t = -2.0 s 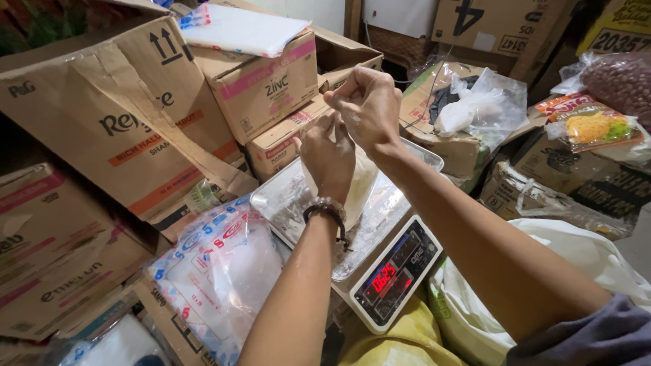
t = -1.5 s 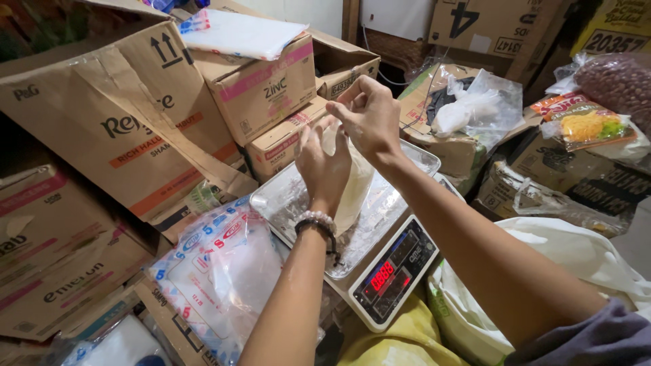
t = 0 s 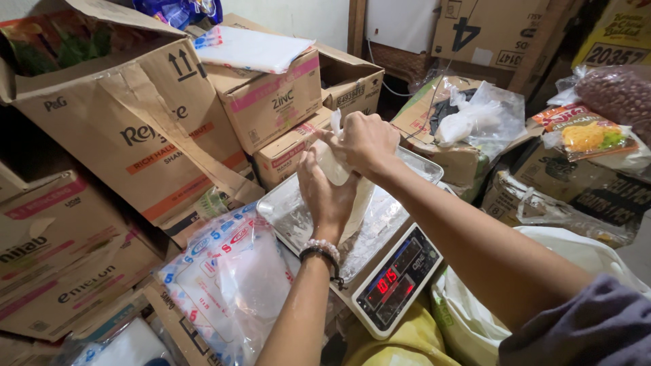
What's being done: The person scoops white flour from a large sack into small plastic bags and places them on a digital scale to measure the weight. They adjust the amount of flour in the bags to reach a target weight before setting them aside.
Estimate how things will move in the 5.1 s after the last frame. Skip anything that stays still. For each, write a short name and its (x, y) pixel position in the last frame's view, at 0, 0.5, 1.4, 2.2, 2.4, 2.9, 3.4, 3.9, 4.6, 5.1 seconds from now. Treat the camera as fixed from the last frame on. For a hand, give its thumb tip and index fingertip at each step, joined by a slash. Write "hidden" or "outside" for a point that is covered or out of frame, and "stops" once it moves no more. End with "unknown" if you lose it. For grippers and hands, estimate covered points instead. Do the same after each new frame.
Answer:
tied plastic bag of flour: (346, 183) (347, 185) (348, 187) (347, 185) (347, 185) (359, 179) (397, 182) (468, 188) (585, 211) outside
left hand: (364, 167)/(312, 148) (364, 167)/(316, 145) (360, 168)/(314, 146) (361, 172)/(308, 151) (360, 171)/(307, 150) (373, 167)/(321, 143) (420, 169)/(363, 139) (510, 180)/(442, 141) (623, 207)/(551, 156) outside/(607, 179)
right hand: (315, 136)/(349, 148) (326, 136)/(347, 140) (328, 138)/(343, 147) (333, 130)/(351, 147) (334, 128)/(350, 148) (351, 115)/(374, 138) (403, 112)/(422, 141) (494, 117)/(510, 150) (619, 138)/(641, 175) outside

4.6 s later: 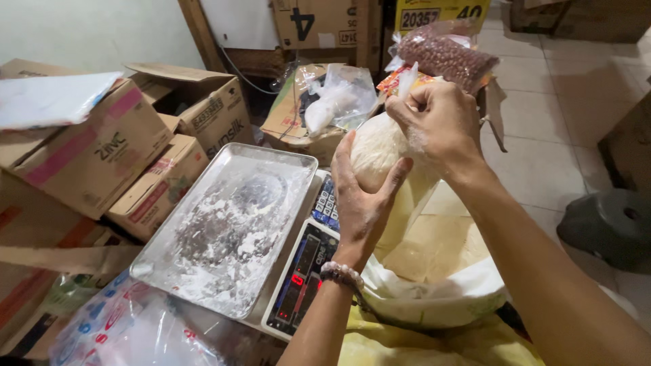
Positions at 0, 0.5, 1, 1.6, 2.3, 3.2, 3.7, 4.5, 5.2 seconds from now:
tied plastic bag of flour: (395, 171) (454, 165) (557, 156) outside outside outside outside hidden hidden
left hand: (408, 163)/(352, 133) (465, 168)/(406, 134) (543, 198)/(489, 155) (608, 272)/(543, 222) outside/(632, 288) outside (614, 280)/(572, 247) (351, 259)/(336, 230) (191, 359)/(185, 336)
right hand: (390, 102)/(416, 128) (466, 102)/(474, 120) (581, 110)/(580, 124) outside outside outside (601, 188)/(585, 191) (335, 213)/(331, 223) (165, 343)/(161, 327)

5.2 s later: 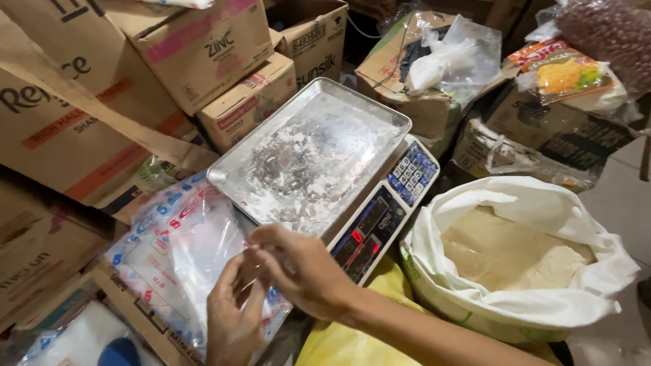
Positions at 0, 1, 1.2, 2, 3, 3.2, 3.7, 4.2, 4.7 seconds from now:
left hand: (265, 275)/(261, 252) (235, 345)/(219, 315) (233, 342)/(216, 315) (213, 324)/(197, 310) (203, 295)/(199, 291) (207, 296)/(205, 292) (236, 290)/(220, 283) (219, 294)/(211, 276) (226, 293)/(201, 288)
right hand: (255, 256)/(252, 240) (243, 336)/(226, 316) (245, 329)/(230, 309) (226, 303)/(224, 298) (222, 287)/(230, 281) (223, 289)/(221, 282) (213, 288)/(224, 279) (190, 298)/(190, 288) (146, 267)/(153, 264)

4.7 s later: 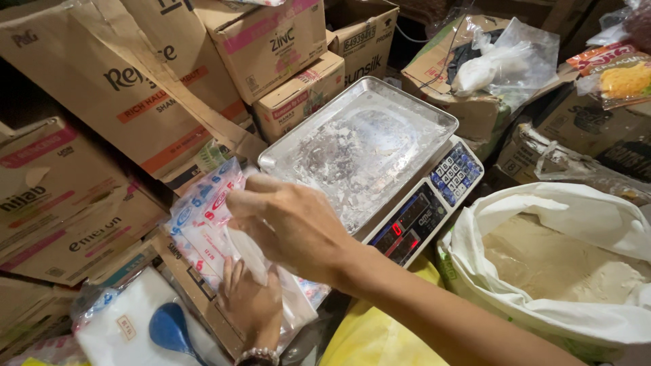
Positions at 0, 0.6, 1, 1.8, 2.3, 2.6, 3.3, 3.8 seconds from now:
empty clear plastic bag: (256, 249) (282, 216) (315, 221) (373, 213) (394, 220) (422, 208) (453, 203) (463, 177)
left hand: (273, 269)/(250, 262) (289, 257)/(263, 247) (217, 215)/(256, 183) (314, 211)/(312, 231) (292, 214)/(303, 225) (328, 210)/(341, 217) (372, 156)/(377, 165) (376, 126)/(382, 154)
right hand: (239, 220)/(244, 219) (265, 121)/(277, 118) (281, 116)/(296, 109) (369, 127)/(381, 130) (445, 137)/(451, 145) (481, 127)/(493, 150) (525, 162)/(535, 169) (586, 118)/(570, 150)

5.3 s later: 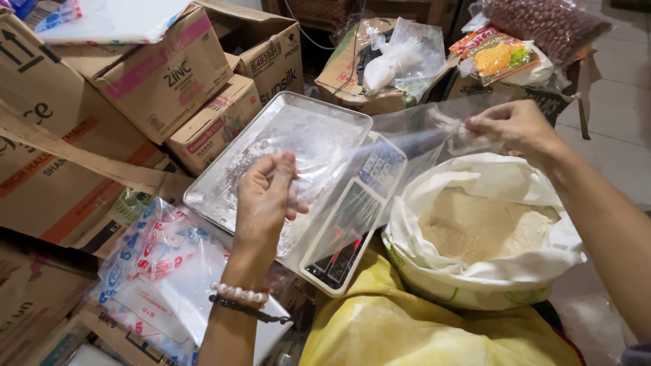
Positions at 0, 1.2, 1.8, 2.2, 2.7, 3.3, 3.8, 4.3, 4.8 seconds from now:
empty clear plastic bag: (371, 178) (412, 254) (409, 247) (394, 232) (404, 215) (418, 206) (441, 205) (445, 205) (454, 191)
left hand: (289, 151)/(299, 176) (398, 194)/(408, 206) (390, 199)/(395, 213) (354, 184)/(345, 189) (362, 194)/(391, 210) (343, 170)/(370, 165) (369, 178)/(387, 192) (383, 165)/(414, 155) (427, 172)/(429, 168)
right hand: (475, 118)/(472, 129) (394, 205)/(397, 202) (398, 209)/(401, 211) (414, 211)/(411, 200) (447, 191)/(442, 188) (467, 178)/(463, 193) (483, 186)/(462, 177) (484, 165)/(484, 159) (463, 199)/(481, 189)

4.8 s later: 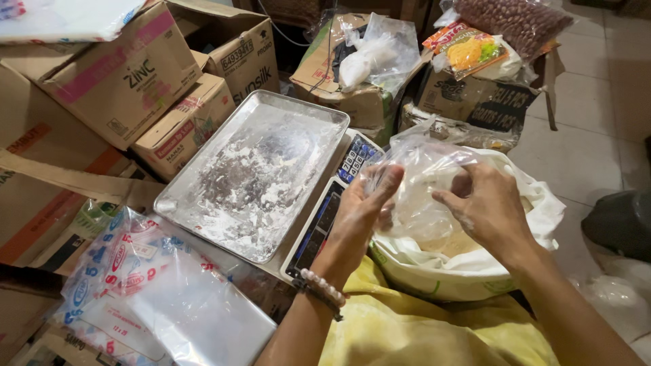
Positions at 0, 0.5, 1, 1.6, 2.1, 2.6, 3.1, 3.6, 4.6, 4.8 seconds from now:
empty clear plastic bag: (425, 188) (431, 199) (429, 197) (444, 207) (441, 200) (436, 200) (430, 208) (436, 210) (417, 206) (412, 208)
left hand: (397, 171)/(400, 167) (395, 203)/(428, 184) (370, 210)/(383, 199) (377, 225)/(397, 179) (386, 212)/(392, 168) (370, 198)/(386, 168) (381, 195)/(397, 185) (394, 198)/(395, 188) (380, 210)/(388, 197) (391, 209)/(374, 189)
right hand: (434, 195)/(452, 184) (443, 196)/(456, 181) (446, 213)/(442, 180) (448, 179)/(438, 175) (445, 162)/(422, 179) (436, 164)/(433, 160) (441, 191)/(448, 182) (423, 189)/(420, 177) (421, 215)/(413, 181) (421, 225)/(402, 206)

